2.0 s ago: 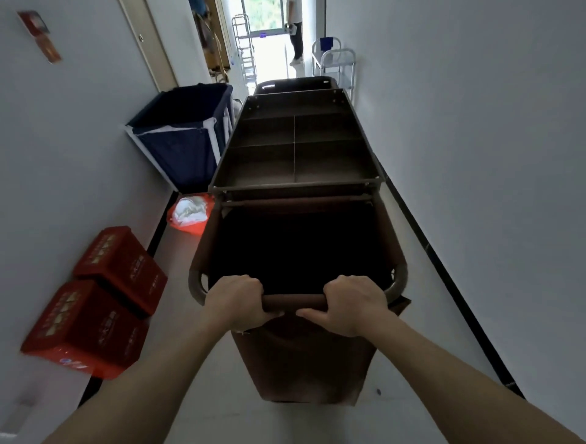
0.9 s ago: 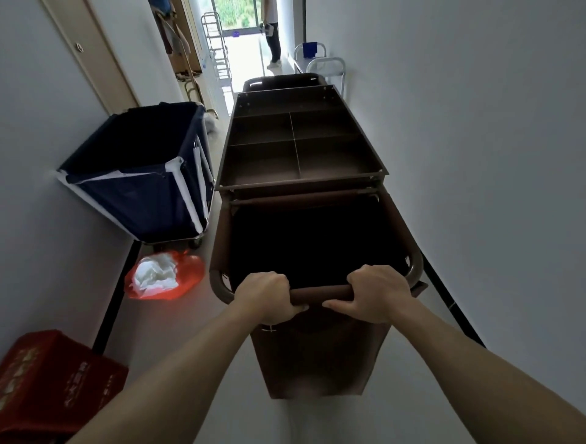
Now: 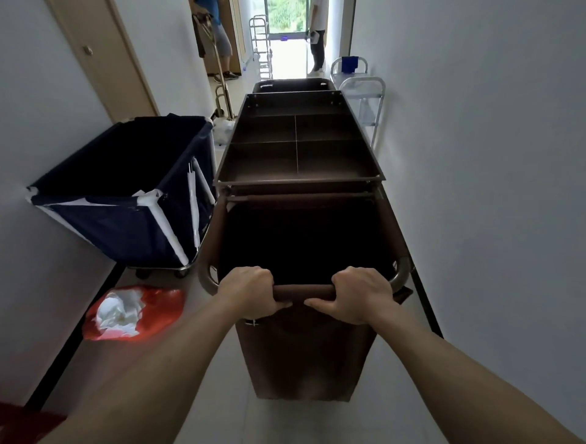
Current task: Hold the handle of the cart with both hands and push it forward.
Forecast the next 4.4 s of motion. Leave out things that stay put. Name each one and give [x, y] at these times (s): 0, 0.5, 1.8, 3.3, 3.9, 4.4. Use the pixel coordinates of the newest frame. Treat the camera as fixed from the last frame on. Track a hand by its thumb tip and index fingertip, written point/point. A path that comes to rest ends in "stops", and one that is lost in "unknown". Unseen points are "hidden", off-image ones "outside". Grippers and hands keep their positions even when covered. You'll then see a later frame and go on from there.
brown housekeeping cart: [299, 185] [314, 132] [316, 78] [286, 51] [279, 43] [272, 40]
left hand: [292, 299]/[266, 296] [315, 221]/[296, 217] [318, 131]/[300, 133] [287, 88]/[278, 87] [277, 76]/[267, 77] [271, 70]/[263, 70]
right hand: [307, 299]/[340, 296] [329, 212]/[352, 212] [325, 122]/[339, 127] [292, 81]/[303, 84] [280, 70]/[290, 73] [275, 64]/[284, 67]

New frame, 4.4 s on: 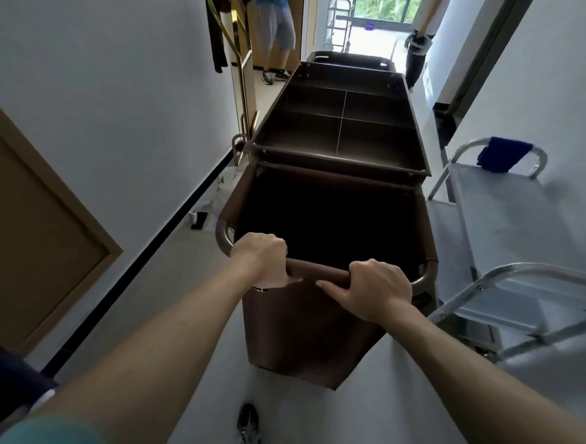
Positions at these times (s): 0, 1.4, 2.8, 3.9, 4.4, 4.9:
brown housekeeping cart: [335, 167] [333, 59] [355, 29] [377, 14] [377, 7] [379, 2]
left hand: [304, 273]/[275, 266] [307, 118]/[293, 113] [329, 72]/[330, 72] [354, 47]/[355, 49] [359, 38]/[359, 40] [360, 30]/[360, 32]
right hand: [319, 282]/[353, 287] [313, 112]/[333, 121] [346, 63]/[359, 70] [369, 41]/[380, 44] [372, 32]/[381, 37] [373, 25]/[381, 29]

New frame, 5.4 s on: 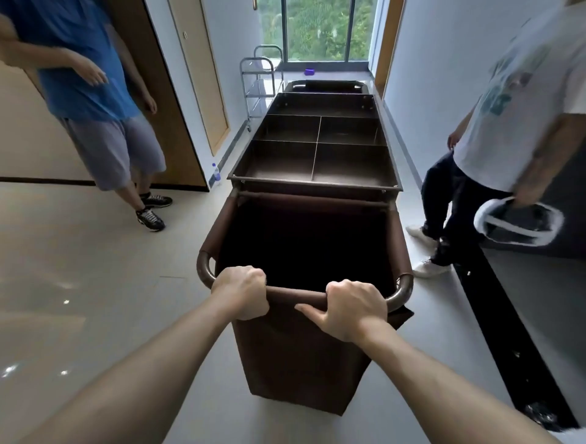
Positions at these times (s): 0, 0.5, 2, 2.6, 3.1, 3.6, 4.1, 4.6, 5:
brown housekeeping cart: [313, 189] [319, 134] [309, 68] [307, 56] [302, 50] [304, 43] [310, 38] [316, 34] [325, 32]
left hand: [255, 296]/[259, 296] [284, 212]/[287, 213] [281, 111]/[282, 112] [283, 93]/[284, 94] [279, 81]/[280, 84] [278, 71]/[278, 72] [287, 64]/[287, 66] [297, 59]/[297, 58] [305, 58]/[305, 56]
right hand: [297, 304]/[337, 308] [315, 208]/[344, 215] [298, 103]/[312, 109] [297, 88]/[308, 92] [289, 76]/[299, 81] [286, 65]/[294, 69] [294, 59]/[301, 63] [303, 54]/[311, 60] [312, 52]/[319, 57]

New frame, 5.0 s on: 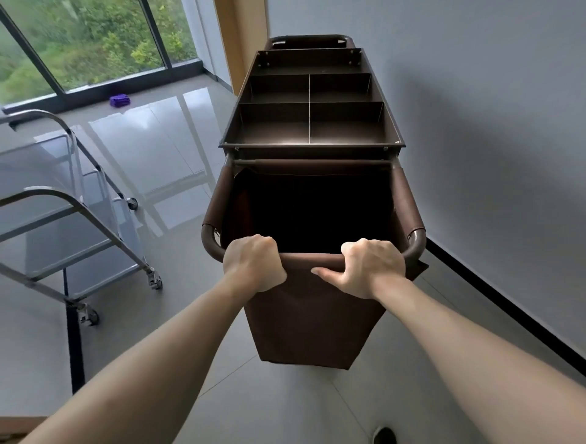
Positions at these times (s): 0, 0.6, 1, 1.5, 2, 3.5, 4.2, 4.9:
brown housekeeping cart: [311, 154] [359, 114] [379, 96] [385, 80] [406, 69] [394, 36] [376, 24] [361, 17]
left hand: [270, 269]/[266, 267] [312, 214]/[310, 215] [351, 189]/[349, 189] [374, 171]/[374, 170] [408, 152]/[410, 150] [409, 97]/[409, 96] [388, 79]/[386, 80] [368, 72]/[367, 73]
right hand: [315, 266]/[350, 266] [360, 204]/[383, 206] [393, 176]/[420, 175] [412, 158]/[436, 153] [440, 139]/[460, 135] [428, 88]/[444, 78] [406, 68]/[418, 63] [388, 59]/[399, 54]

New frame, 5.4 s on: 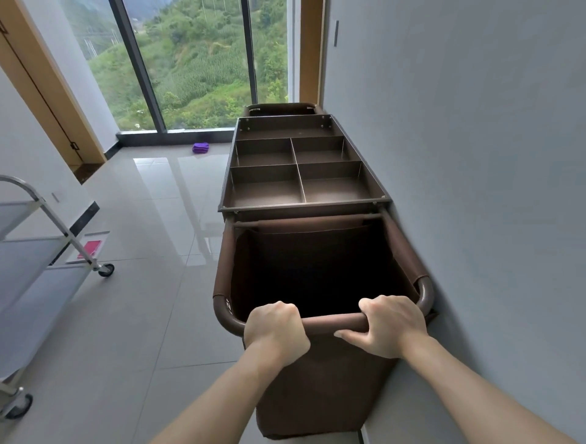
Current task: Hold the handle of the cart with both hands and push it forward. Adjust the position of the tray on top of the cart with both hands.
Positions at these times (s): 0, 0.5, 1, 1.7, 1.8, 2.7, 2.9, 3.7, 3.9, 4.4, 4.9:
brown housekeeping cart: [306, 211] [301, 213] [311, 221] [315, 225] [311, 225] [249, 204] [247, 191] [246, 169] [242, 165] [245, 160] [248, 163]
left hand: [299, 326]/[297, 322] [298, 327]/[298, 324] [294, 337]/[293, 334] [294, 350]/[294, 341] [295, 350]/[294, 339] [191, 273]/[200, 251] [186, 254]/[197, 232] [218, 195]/[234, 189] [216, 191]/[235, 183] [225, 179]/[243, 173] [227, 184]/[248, 180]
right hand: [337, 333]/[375, 327] [338, 331]/[375, 326] [340, 342]/[378, 338] [342, 356]/[380, 348] [341, 354]/[379, 345] [187, 277]/[196, 264] [186, 238]/[188, 230] [222, 201]/[221, 199] [225, 206]/[220, 203] [228, 190]/[223, 193] [228, 195]/[232, 201]

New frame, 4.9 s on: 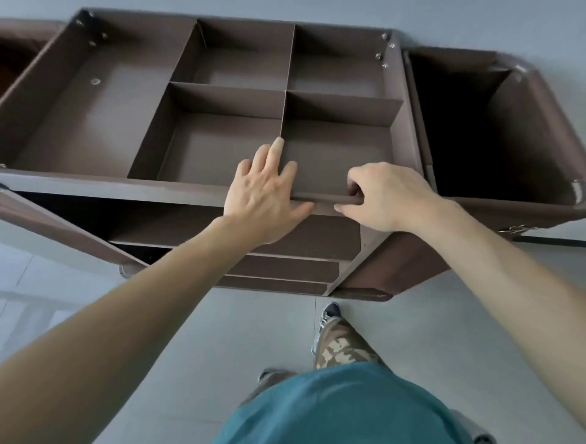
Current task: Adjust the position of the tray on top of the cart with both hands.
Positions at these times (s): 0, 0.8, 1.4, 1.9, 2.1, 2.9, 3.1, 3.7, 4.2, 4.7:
brown housekeeping cart: [261, 151] [284, 133] [275, 141] [285, 138] [285, 140] [272, 154] [274, 149] [266, 154] [219, 168] [123, 177]
left hand: [310, 199]/[288, 170] [340, 197]/[303, 198] [343, 197]/[301, 197] [340, 194]/[298, 197] [338, 195]/[295, 197] [344, 199]/[296, 198] [346, 199]/[298, 198] [345, 198]/[305, 192] [264, 201]/[242, 167] [74, 210]/[64, 178]
right hand: [334, 203]/[355, 197] [337, 206]/[369, 200] [337, 205]/[369, 201] [341, 210]/[368, 200] [342, 210]/[368, 199] [340, 206]/[373, 204] [341, 206]/[373, 205] [343, 206]/[370, 204] [283, 202]/[289, 191] [126, 215]/[125, 201]

